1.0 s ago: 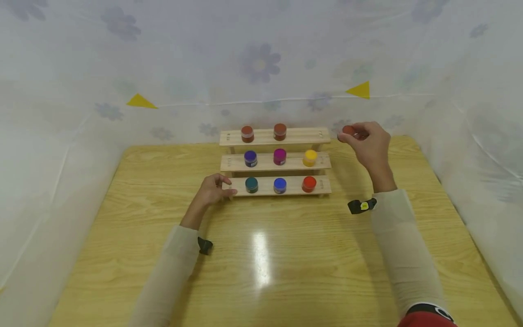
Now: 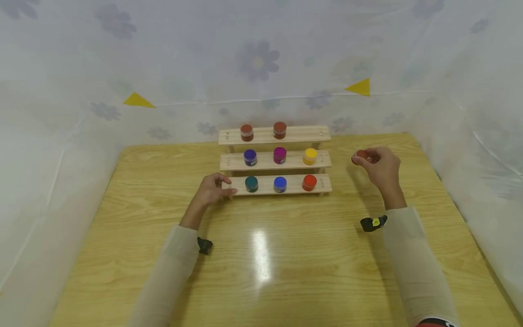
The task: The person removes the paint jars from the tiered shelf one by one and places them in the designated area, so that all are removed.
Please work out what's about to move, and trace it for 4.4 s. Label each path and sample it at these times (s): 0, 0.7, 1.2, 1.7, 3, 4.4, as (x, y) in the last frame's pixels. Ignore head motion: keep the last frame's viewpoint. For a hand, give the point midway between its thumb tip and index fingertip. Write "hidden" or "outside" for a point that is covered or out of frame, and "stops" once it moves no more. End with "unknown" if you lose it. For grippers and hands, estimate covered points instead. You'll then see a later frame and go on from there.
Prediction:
brown paint jar: (360, 157) (358, 171) stops
right hand: (362, 155) (361, 168) (360, 170) (360, 169) (360, 138) (303, 123)

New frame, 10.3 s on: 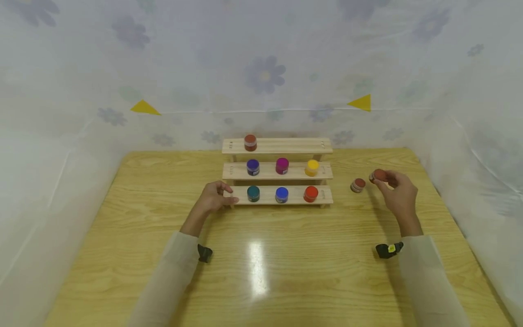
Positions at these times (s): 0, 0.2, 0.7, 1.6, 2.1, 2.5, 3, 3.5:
brown paint jar: (378, 177) (377, 180) (374, 184) (371, 186) stops
right hand: (383, 175) (383, 179) (381, 183) (375, 185) (377, 185) (382, 177) (379, 156) (368, 145)

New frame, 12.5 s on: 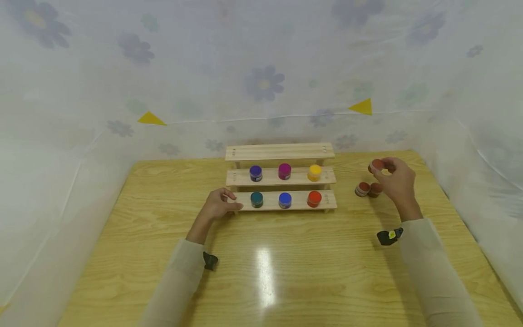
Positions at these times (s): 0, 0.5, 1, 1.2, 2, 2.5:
brown paint jar: (376, 166) (386, 173) (389, 178) (390, 181) (388, 188) (388, 189)
right hand: (379, 164) (391, 170) (395, 176) (395, 178) (391, 185) (392, 186)

